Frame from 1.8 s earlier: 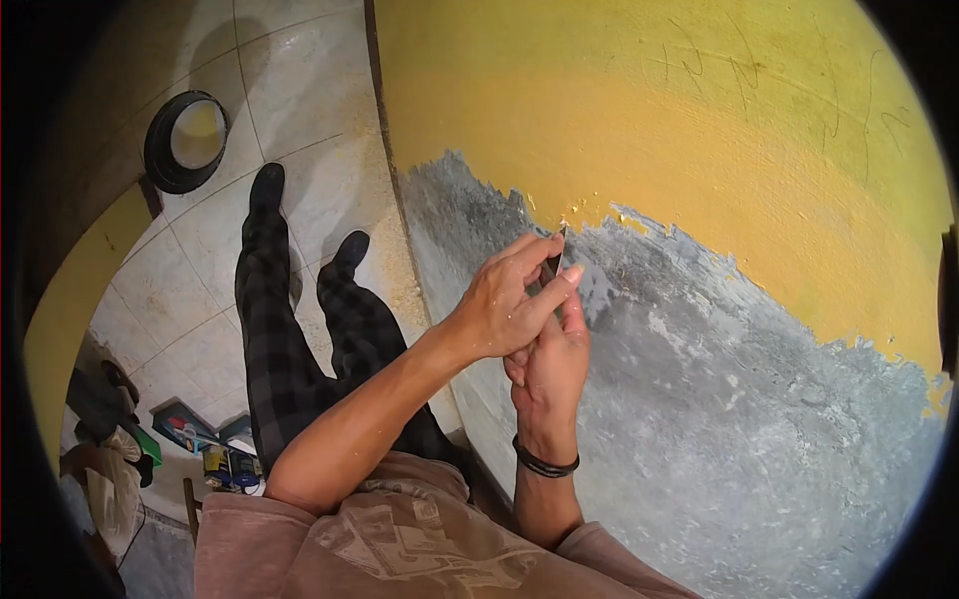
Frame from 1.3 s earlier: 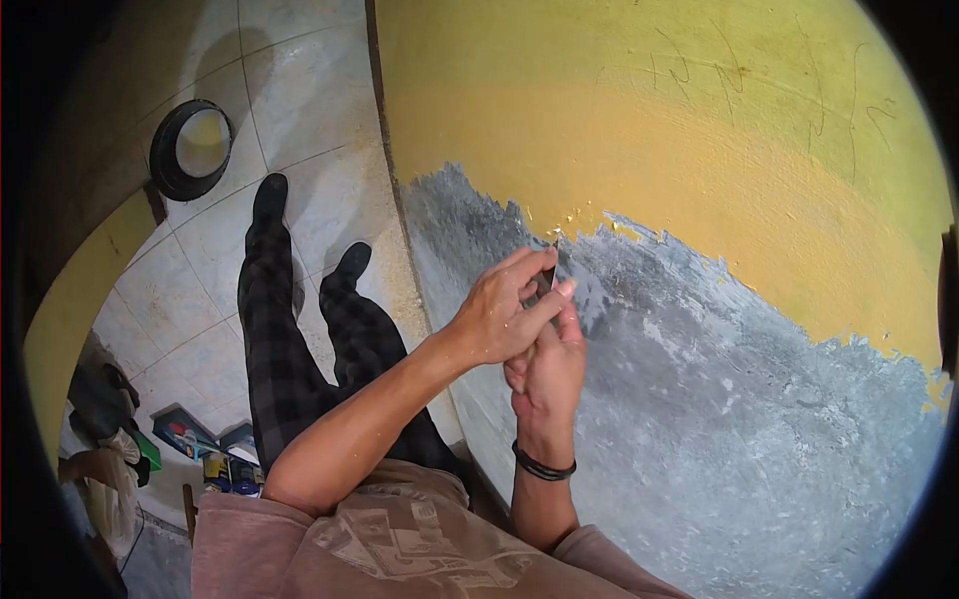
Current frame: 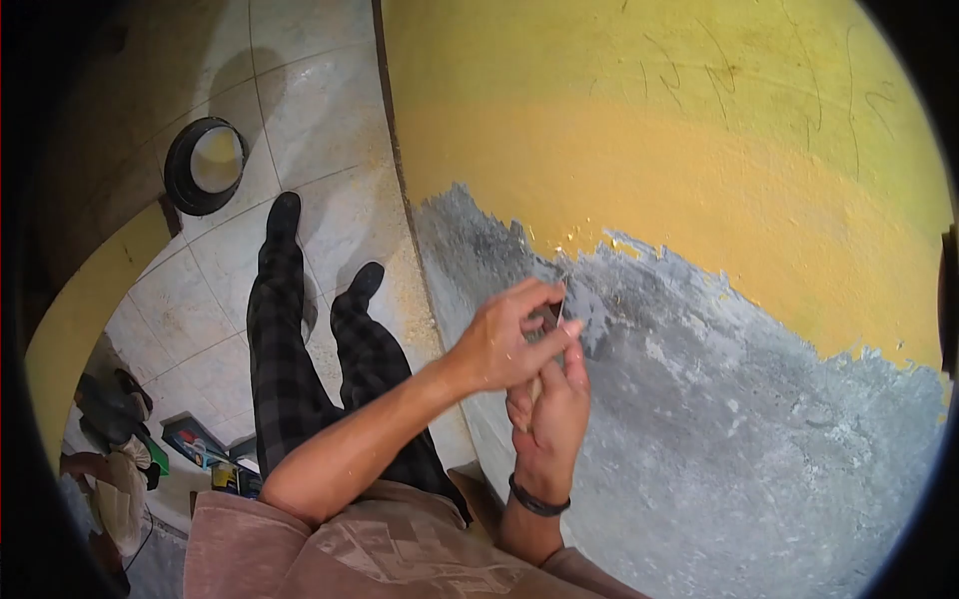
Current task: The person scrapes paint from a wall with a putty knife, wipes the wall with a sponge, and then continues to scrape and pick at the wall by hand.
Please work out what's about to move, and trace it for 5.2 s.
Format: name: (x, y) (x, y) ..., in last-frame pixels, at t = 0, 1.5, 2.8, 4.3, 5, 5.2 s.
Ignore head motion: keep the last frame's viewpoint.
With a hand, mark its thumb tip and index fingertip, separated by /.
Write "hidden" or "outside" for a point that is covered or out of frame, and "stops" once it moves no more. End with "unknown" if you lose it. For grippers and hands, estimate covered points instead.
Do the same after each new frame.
metal putty knife with wooden handle: (548, 326) (542, 328) (524, 303) (548, 371) (581, 368) (575, 379)
left hand: (570, 315)/(556, 296) (557, 314)/(546, 298) (541, 297)/(526, 275) (567, 355)/(558, 335) (597, 353)/(583, 334) (591, 350)/(579, 330)
right hand: (542, 334)/(543, 314) (534, 338)/(537, 323) (520, 309)/(519, 299) (533, 378)/(540, 364) (575, 388)/(576, 364) (562, 383)/(564, 362)

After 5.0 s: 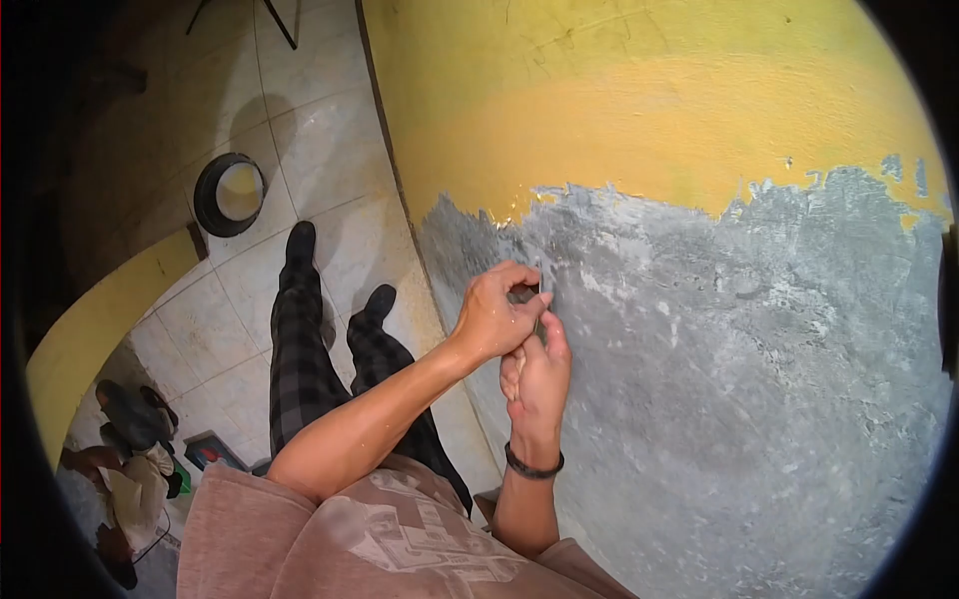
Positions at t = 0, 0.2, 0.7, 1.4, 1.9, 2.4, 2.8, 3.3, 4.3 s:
metal putty knife with wooden handle: (532, 311) (529, 322) (527, 319) (521, 301) (527, 308) (538, 314) (527, 290) (539, 325) (527, 319)
left hand: (546, 297)/(533, 283) (541, 295)/(529, 281) (534, 291)/(527, 281) (534, 295)/(519, 279) (532, 293)/(527, 278) (543, 299)/(537, 285) (535, 276)/(526, 263) (545, 308)/(540, 294) (533, 300)/(527, 293)
right hand: (525, 325)/(529, 309) (511, 320)/(517, 307) (509, 320)/(517, 309) (505, 318)/(512, 310) (502, 317)/(516, 306) (520, 333)/(529, 313) (513, 317)/(525, 301) (523, 339)/(533, 329) (510, 335)/(515, 323)

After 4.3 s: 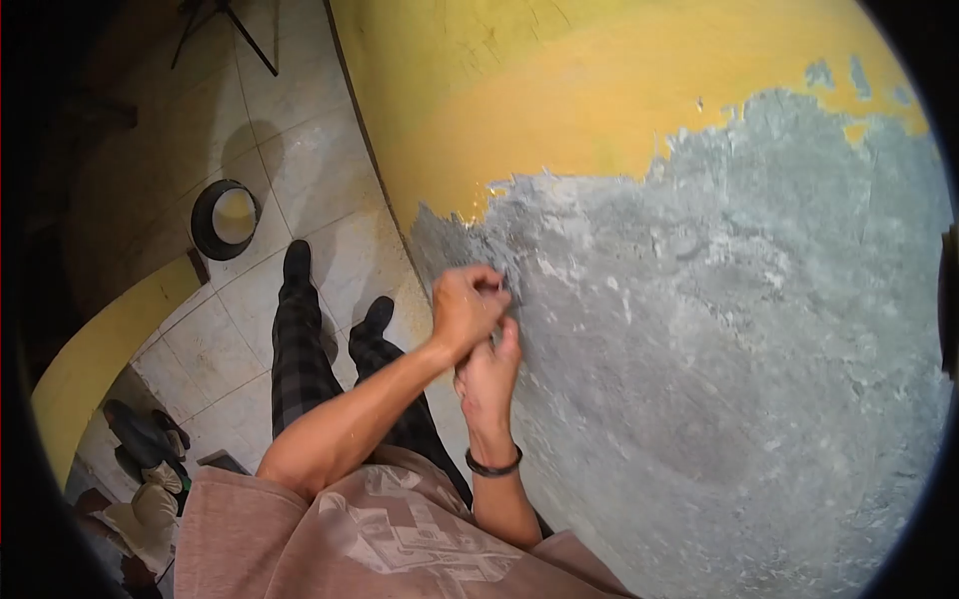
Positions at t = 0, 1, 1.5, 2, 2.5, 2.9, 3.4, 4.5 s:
metal putty knife with wooden handle: (496, 311) (425, 298) (331, 282) (229, 214) (229, 219) (220, 235) (268, 259) (273, 325)
yellow sponge: (237, 207) (237, 207) (237, 207) (237, 207) (235, 211) (233, 216) (232, 232) (222, 212)
left hand: (501, 292)/(496, 286) (315, 311)/(323, 311) (249, 348)/(253, 350) (224, 244)/(226, 244) (240, 221)/(221, 226) (243, 225)/(238, 220) (230, 227)/(237, 226) (232, 209)/(225, 208)
right hand: (479, 327)/(485, 316) (421, 328)/(427, 302) (344, 301)/(345, 288) (228, 221)/(234, 218) (232, 226)/(238, 224) (222, 211)/(222, 214) (279, 274)/(279, 265) (279, 338)/(283, 330)

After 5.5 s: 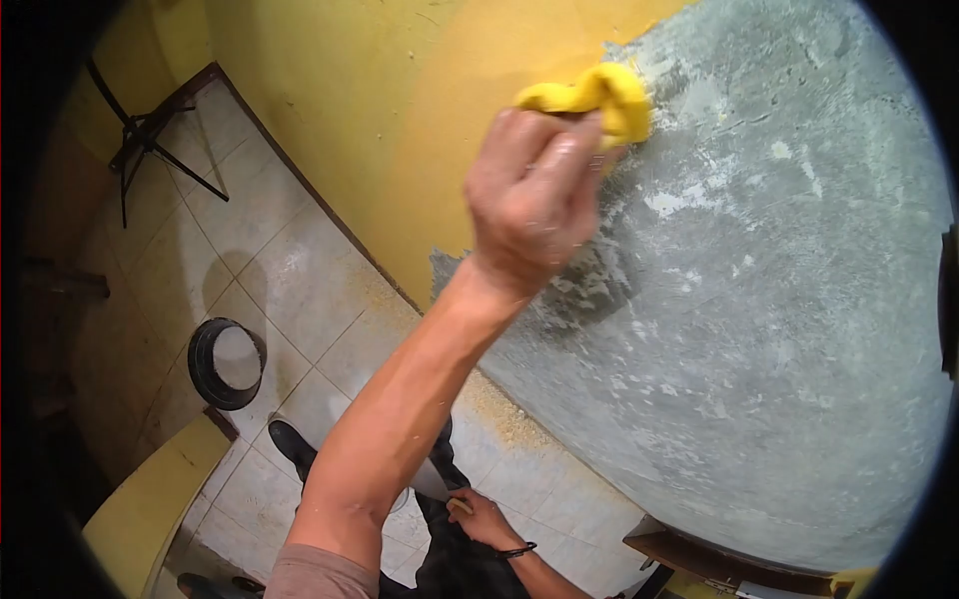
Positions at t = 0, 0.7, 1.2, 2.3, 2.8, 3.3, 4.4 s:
metal putty knife with wooden handle: (441, 491) (444, 496) hidden hidden hidden hidden (427, 477)
yellow sponge: (596, 102) (484, 235) (626, 178) (652, 143) (449, 296) (417, 271) (237, 396)
left hand: (606, 151)/(599, 130) (493, 248)/(488, 246) (638, 214)/(634, 209) (663, 177)/(659, 201) (440, 287)/(444, 297) (414, 268)/(422, 278) (231, 393)/(233, 396)
right hand: (450, 505)/(451, 492) (452, 511)/(454, 503) (449, 513)/(449, 508) (456, 517)/(454, 512) (446, 520)/(448, 519) (461, 499)/(463, 496) (438, 499)/(439, 481)

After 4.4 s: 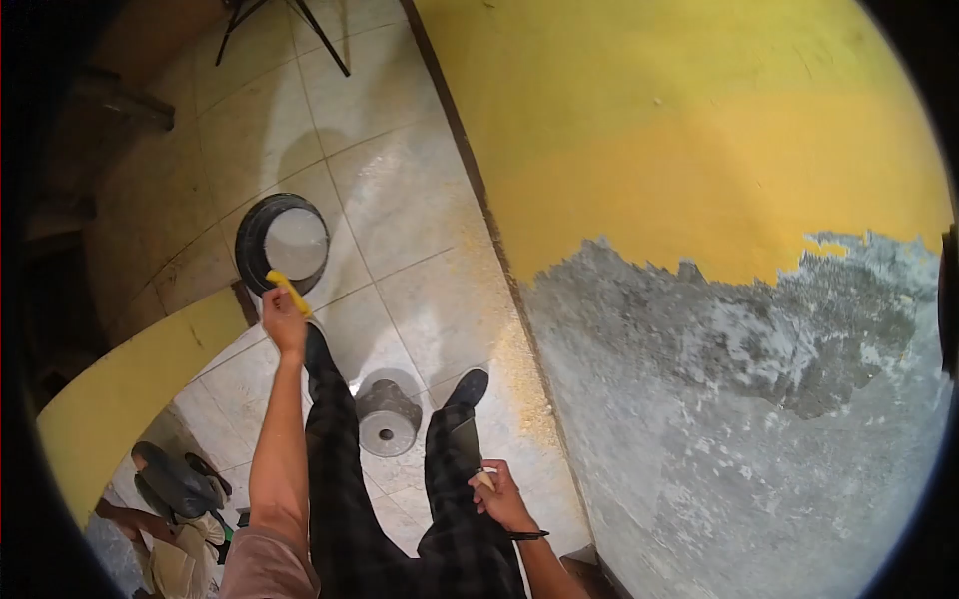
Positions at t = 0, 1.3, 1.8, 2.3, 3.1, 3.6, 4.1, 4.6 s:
metal putty knife with wooden handle: (470, 457) (671, 327) (668, 317) (672, 310) (666, 308) stops
yellow sponge: (288, 292) (304, 256) stops
left hand: (282, 287)/(282, 291) (672, 334)/(664, 295) (688, 317)/(676, 279) (686, 313)/(677, 279) (675, 299)/(669, 280) (675, 294)/(670, 279) (668, 300)/(664, 289) (667, 297)/(661, 285)
right hand: (474, 484)/(481, 465) (649, 371)/(660, 331) (664, 345)/(662, 328) (670, 341)/(667, 323) (660, 346)/(663, 326) (659, 351)/(662, 331) (650, 341)/(653, 323) (654, 343)/(655, 323)

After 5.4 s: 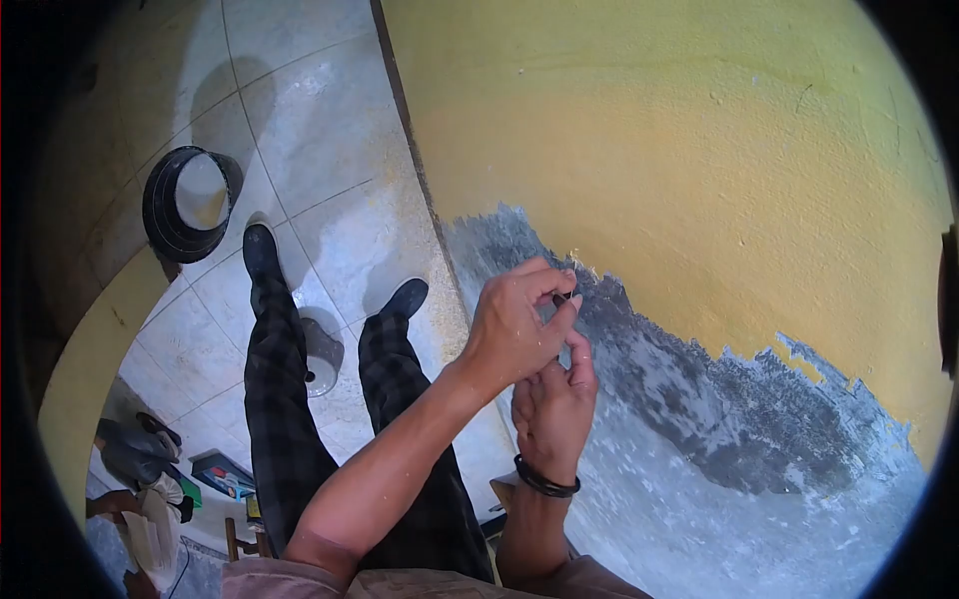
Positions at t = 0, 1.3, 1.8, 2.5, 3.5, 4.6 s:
metal putty knife with wooden handle: (563, 311) (562, 318) (552, 308) (540, 287) (545, 301) (528, 287)
left hand: (573, 301)/(566, 290) (573, 304)/(567, 296) (561, 295)/(560, 287) (550, 272)/(546, 266) (540, 263)/(538, 258) (543, 270)/(537, 268)
right hand: (544, 360)/(555, 333) (542, 354)/(553, 328) (533, 350)/(542, 323) (522, 329)/(533, 304) (511, 311)/(523, 292) (511, 315)/(520, 299)

